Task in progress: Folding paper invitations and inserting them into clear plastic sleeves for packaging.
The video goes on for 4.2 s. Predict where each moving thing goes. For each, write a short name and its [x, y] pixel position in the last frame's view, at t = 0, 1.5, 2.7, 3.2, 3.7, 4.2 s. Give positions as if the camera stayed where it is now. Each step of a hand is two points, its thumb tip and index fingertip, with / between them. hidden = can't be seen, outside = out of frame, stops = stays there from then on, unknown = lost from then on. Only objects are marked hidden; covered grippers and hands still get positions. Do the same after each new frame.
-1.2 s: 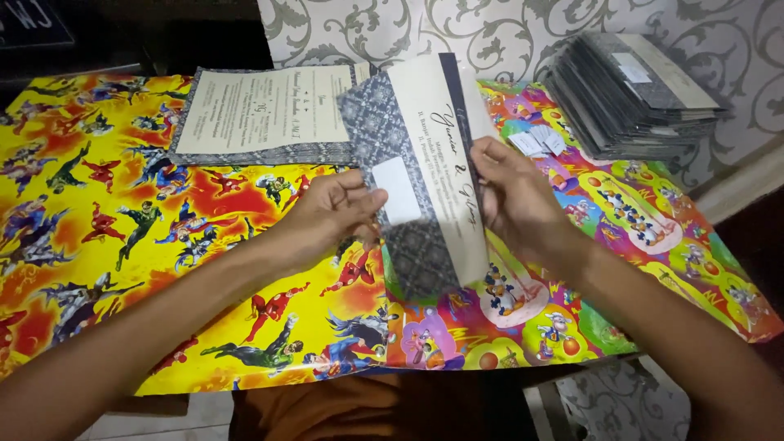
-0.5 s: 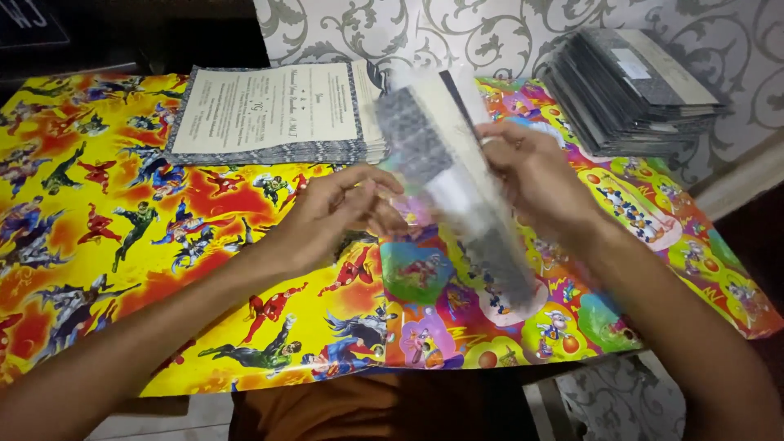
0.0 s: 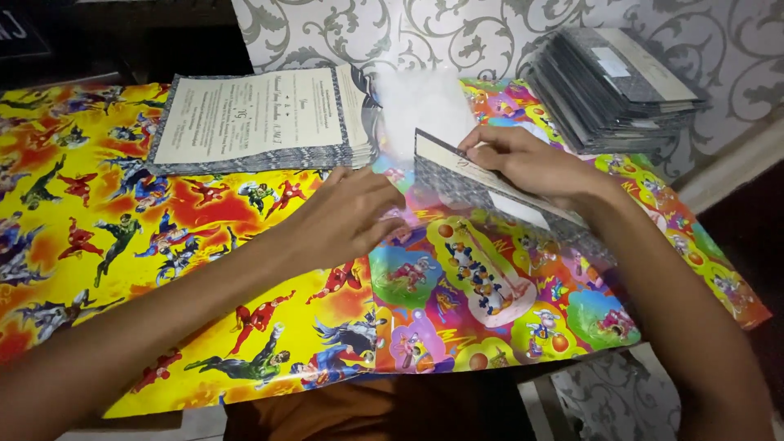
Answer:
folded navy and cream invitation with white label: [508, 198] [521, 273] [526, 278] [521, 280] [529, 281] [515, 281]
right hand: [475, 147]/[462, 159] [481, 225]/[472, 233] [489, 226]/[467, 231] [484, 228]/[463, 232] [479, 232]/[476, 244] [476, 220]/[467, 234]

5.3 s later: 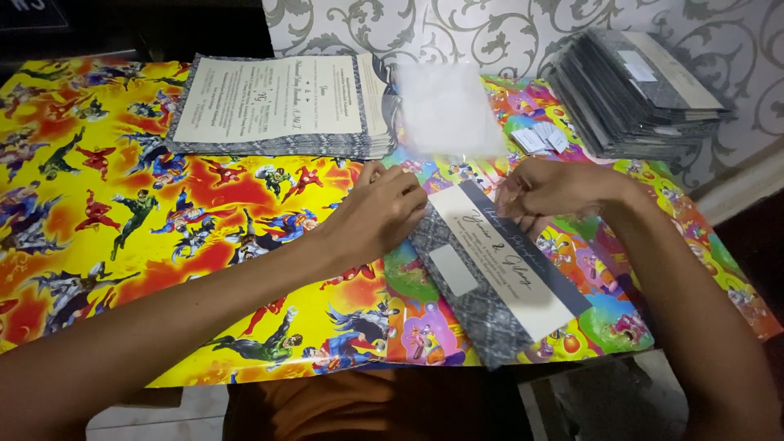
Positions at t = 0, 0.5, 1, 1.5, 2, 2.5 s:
folded navy and cream invitation with white label: [492, 269] [475, 259] [459, 247] [449, 222] [442, 202] [436, 191]
clear plastic sleeve: [451, 157] [438, 149] [433, 145] [432, 141] [428, 135] [424, 131]
left hand: [428, 208]/[428, 210] [393, 170]/[371, 187] [388, 177]/[376, 197] [382, 184]/[381, 197] [384, 180]/[389, 190] [392, 182]/[372, 168]
right hand: [495, 213]/[498, 220] [496, 263]/[483, 192] [507, 335]/[427, 198] [474, 308]/[434, 163] [457, 287]/[425, 163] [469, 268]/[437, 155]

